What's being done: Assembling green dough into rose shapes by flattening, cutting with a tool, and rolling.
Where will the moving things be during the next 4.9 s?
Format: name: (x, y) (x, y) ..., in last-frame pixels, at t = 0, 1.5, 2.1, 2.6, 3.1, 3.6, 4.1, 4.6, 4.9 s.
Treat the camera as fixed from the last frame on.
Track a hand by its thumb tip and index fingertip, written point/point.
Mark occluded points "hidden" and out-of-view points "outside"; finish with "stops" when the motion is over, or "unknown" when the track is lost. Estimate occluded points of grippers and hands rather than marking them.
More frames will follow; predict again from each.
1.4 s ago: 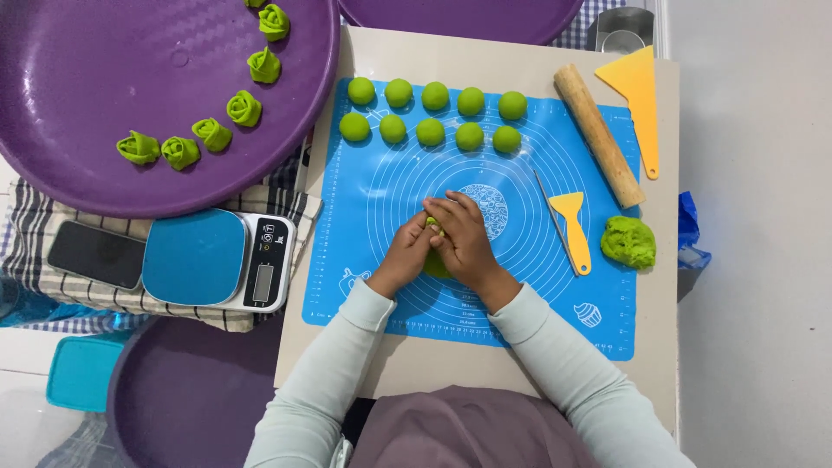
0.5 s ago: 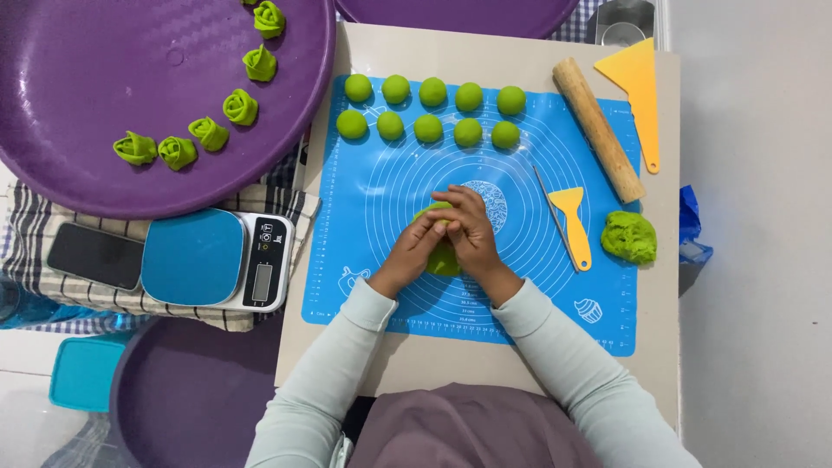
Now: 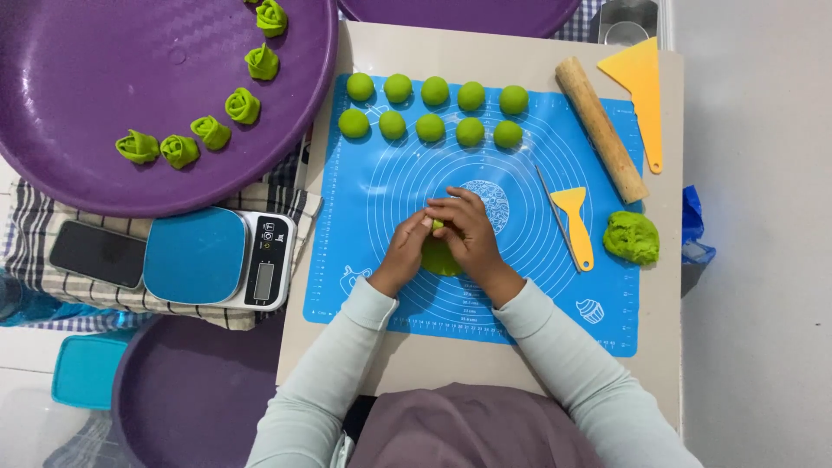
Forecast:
small green dough piece: (437, 225) (438, 227) (422, 217) (434, 223) (442, 225) (429, 222) (428, 227) (428, 223) (427, 220)
left hand: (427, 219)/(447, 207) (437, 232)/(456, 205) (427, 213)/(442, 214) (430, 218)/(447, 226) (448, 226)/(458, 223) (425, 216)/(445, 210) (428, 224)/(451, 213) (428, 218)/(448, 213) (425, 218)/(445, 213)
right hand: (431, 231)/(426, 207) (439, 222)/(434, 216) (433, 231)/(421, 203) (432, 234)/(424, 203) (445, 221)/(437, 220) (432, 223)/(423, 212) (426, 234)/(427, 217) stops

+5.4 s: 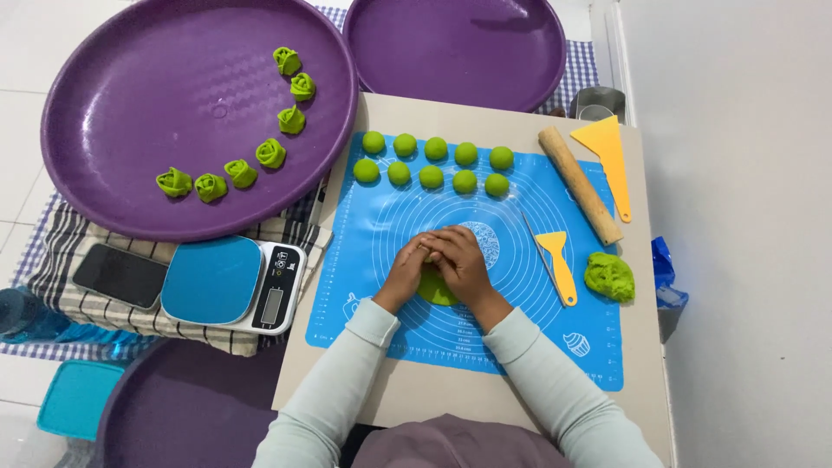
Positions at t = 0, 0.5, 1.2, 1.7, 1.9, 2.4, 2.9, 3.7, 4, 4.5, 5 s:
small green dough piece: (429, 252) (428, 245) (436, 247) (436, 247) (439, 245) (445, 245) (435, 242) (432, 254) (432, 252) (437, 249) (445, 258)
left hand: (426, 245)/(444, 241) (434, 243)/(441, 234) (429, 242)/(439, 238) (430, 240)/(440, 238) (429, 239)/(439, 236) (431, 237)/(444, 234) (427, 234)/(441, 234) (443, 251)/(451, 250) (430, 245)/(447, 240) (441, 251)/(453, 245) (440, 247)/(457, 243)
right hand: (430, 253)/(421, 239) (448, 242)/(433, 229) (452, 241)/(435, 235) (452, 240)/(435, 234) (451, 241)/(434, 230) (446, 242)/(435, 230) (437, 248)/(434, 228) (434, 251)/(427, 237) (425, 261)/(427, 234) (437, 254)/(433, 239) (434, 259)/(436, 246)

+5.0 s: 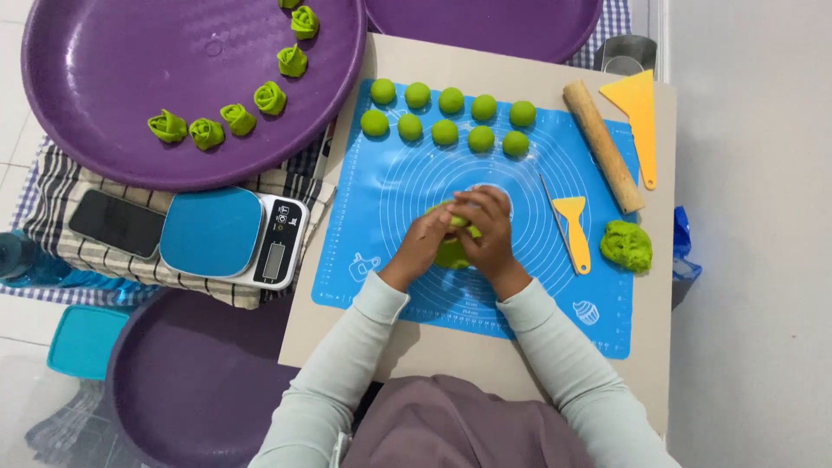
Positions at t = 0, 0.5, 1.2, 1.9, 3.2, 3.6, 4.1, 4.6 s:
small green dough piece: (456, 221) (452, 218) (450, 223) (449, 222) (436, 216) (446, 219) (456, 210) (454, 223)
left hand: (453, 210)/(470, 206) (460, 221)/(460, 209) (458, 225)/(463, 221) (459, 222)/(461, 221) (439, 203)/(441, 221) (444, 208)/(450, 233) (450, 212)/(457, 212) (459, 225)/(465, 210)
right hand: (445, 222)/(447, 208) (448, 218)/(448, 202) (443, 224)/(442, 215) (448, 226)/(449, 201) (642, 234)/(654, 222) (444, 222)/(443, 205) (455, 217)/(448, 201) (455, 218)/(455, 216)

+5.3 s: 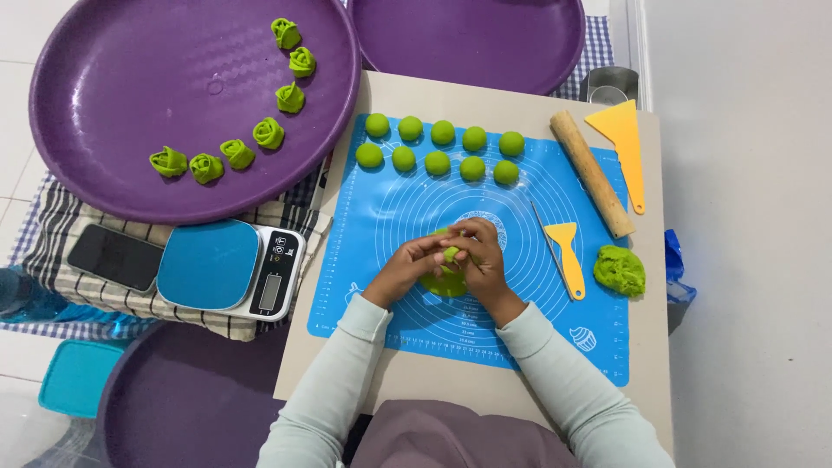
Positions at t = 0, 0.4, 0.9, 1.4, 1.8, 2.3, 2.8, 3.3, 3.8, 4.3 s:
left hand: (446, 254)/(456, 235) (440, 242)/(446, 235) (404, 220)/(414, 213) (454, 259)/(458, 251) (452, 256)/(455, 257) (456, 265)/(461, 262) (460, 270)/(463, 263) (454, 264)/(454, 262) (458, 259)/(457, 257) (409, 226)/(421, 220)
right hand: (454, 256)/(439, 239) (438, 262)/(439, 227) (455, 255)/(448, 250) (447, 258)/(446, 254) (443, 278)/(447, 235) (445, 265)/(446, 255) (442, 266)/(440, 258) (443, 264)/(443, 253) (448, 265)/(446, 246) (455, 261)/(455, 253)

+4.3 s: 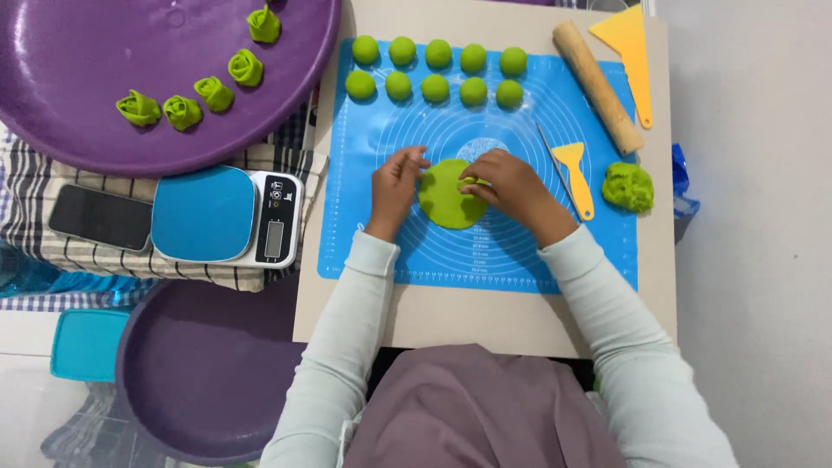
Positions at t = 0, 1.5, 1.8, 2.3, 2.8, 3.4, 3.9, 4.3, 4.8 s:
small green dough piece: (467, 183) (453, 195) stops
small yellow scraper: (576, 178) (576, 178) (576, 178) (573, 177) (578, 175) (598, 196) (584, 196) (559, 164) (542, 161)
left hand: (414, 153)/(425, 148) (448, 204)/(467, 175) (451, 200)/(463, 187) (455, 198)/(463, 185) (447, 199)/(463, 175) (468, 228)/(453, 158) stops
right hand: (464, 187)/(464, 179) (519, 190)/(520, 170) (579, 213)/(593, 195) (581, 206)/(593, 201) (581, 208)/(598, 204) (621, 190)/(619, 183) (575, 190)/(577, 185) (558, 158)/(545, 162) (546, 163)/(536, 162)

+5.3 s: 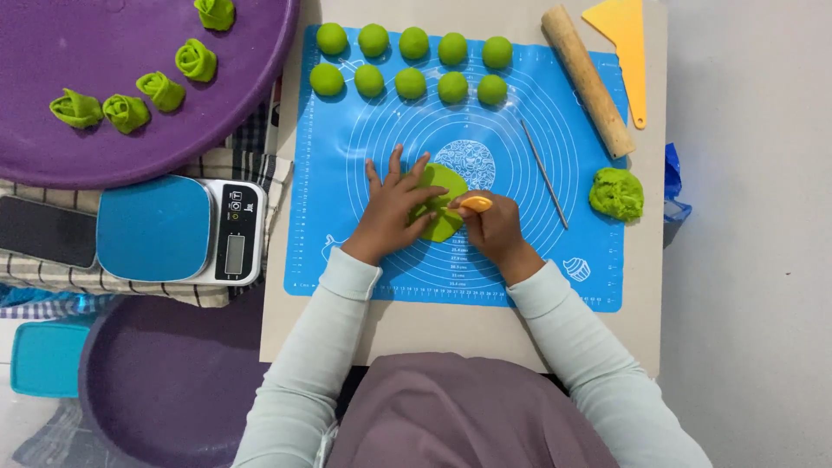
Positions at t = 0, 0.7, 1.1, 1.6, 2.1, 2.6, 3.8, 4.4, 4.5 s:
small yellow scraper: (473, 204) (456, 201) (463, 210) (490, 236) (530, 208) (508, 159) (507, 150) stops
right hand: (458, 207)/(457, 200) (446, 204)/(451, 199) (446, 205)/(450, 201) (476, 223)/(477, 221) (520, 193)/(513, 199) (488, 155)/(512, 133) (486, 152)/(507, 119) (480, 156)/(501, 119) (480, 157)/(501, 119)

